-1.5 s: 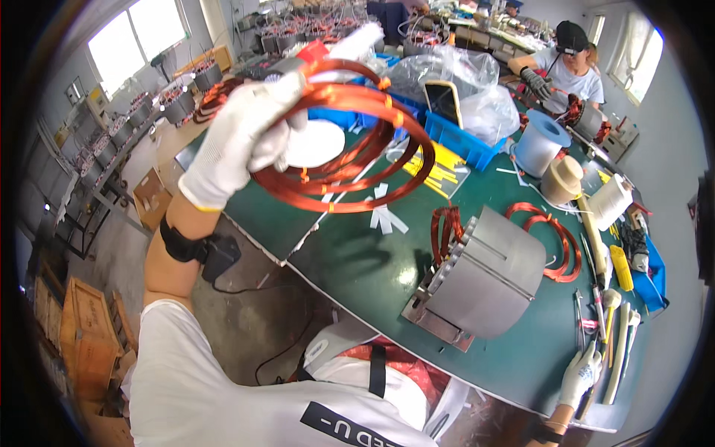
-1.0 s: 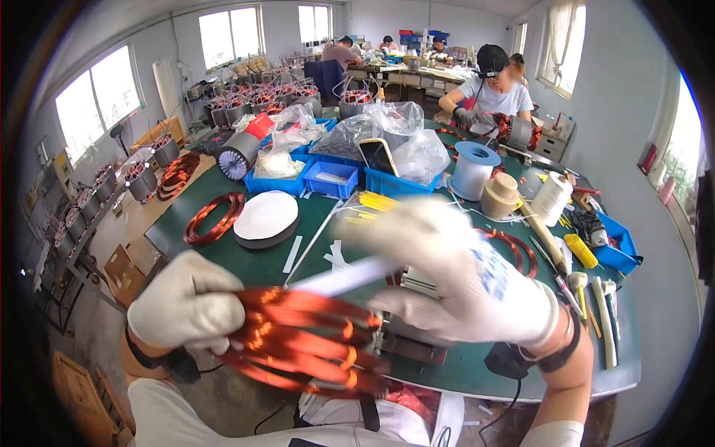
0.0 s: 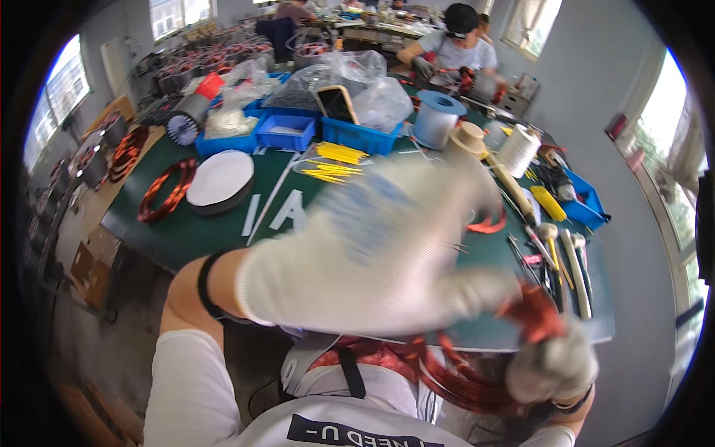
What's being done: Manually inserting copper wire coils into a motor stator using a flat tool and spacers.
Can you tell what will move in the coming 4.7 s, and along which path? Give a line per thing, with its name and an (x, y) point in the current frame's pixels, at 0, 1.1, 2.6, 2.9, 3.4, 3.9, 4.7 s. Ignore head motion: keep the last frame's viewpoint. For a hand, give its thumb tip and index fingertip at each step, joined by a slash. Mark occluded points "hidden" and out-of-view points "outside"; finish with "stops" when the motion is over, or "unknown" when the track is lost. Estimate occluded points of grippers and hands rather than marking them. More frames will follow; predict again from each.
large copper wire coil: (492, 358) (486, 218) (491, 313) (489, 309) (475, 289) (467, 301) (471, 305)
small copper wire coil: (497, 341) (481, 221) (489, 321) (488, 318) (492, 329) (520, 294) (523, 299)
left hand: (493, 275)/(479, 205) (321, 296)/(321, 279) (473, 362)/(484, 318) (482, 361)/(476, 354) (458, 322)/(462, 321) (429, 306)/(440, 318) (433, 304)/(443, 325)
right hand: (551, 357)/(514, 370) (460, 235)/(472, 227) (513, 324)/(517, 325) (536, 331)/(560, 315) (541, 342)/(532, 327) (538, 288)/(545, 263) (492, 266)/(483, 265)

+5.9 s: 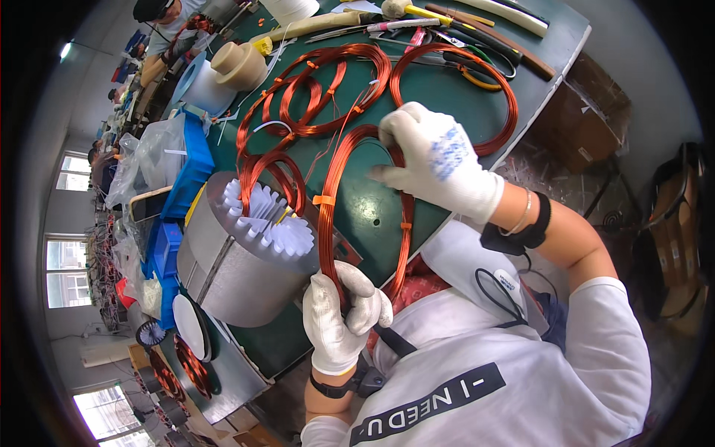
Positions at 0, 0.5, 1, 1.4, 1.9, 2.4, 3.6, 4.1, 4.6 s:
left hand: (301, 281)/(361, 289) (302, 281)/(364, 283) (306, 280)/(367, 283) (306, 280)/(364, 284) (305, 284)/(382, 288) (293, 290)/(342, 320) (301, 281)/(376, 291) (292, 284)/(353, 318) (287, 291)/(351, 332)
right hand: (384, 163)/(392, 138) (391, 152)/(390, 136) (397, 142)/(393, 140) (391, 137)/(388, 135) (384, 159)/(382, 151) (383, 140)/(377, 132) (428, 220)/(427, 214) (408, 170)/(404, 135) (371, 127)/(369, 117)

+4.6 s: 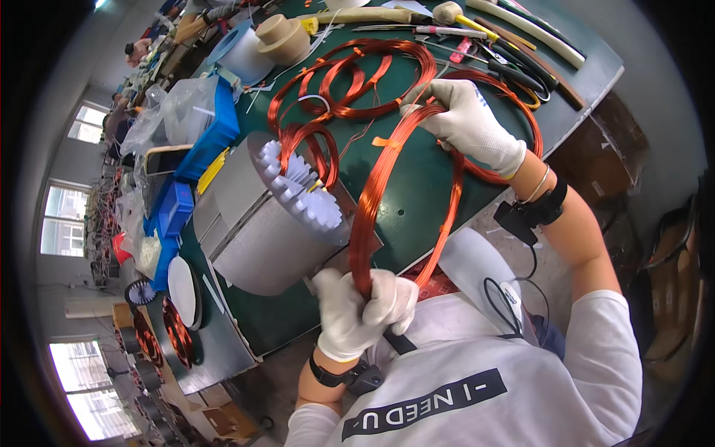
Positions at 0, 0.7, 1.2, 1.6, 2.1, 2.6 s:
large copper wire coil: (408, 199) (396, 217) (398, 220) (398, 284) (378, 268) (391, 226)
left hand: (307, 264)/(363, 317) (360, 280)/(383, 305) (347, 280)/(381, 306) (364, 270)/(401, 295) (339, 252)/(406, 264) (349, 258)/(413, 269)
right hand: (411, 122)/(409, 113) (426, 176)/(399, 166) (429, 178)/(408, 171) (408, 266)/(398, 248) (409, 258)/(393, 251) (392, 199)/(375, 178)

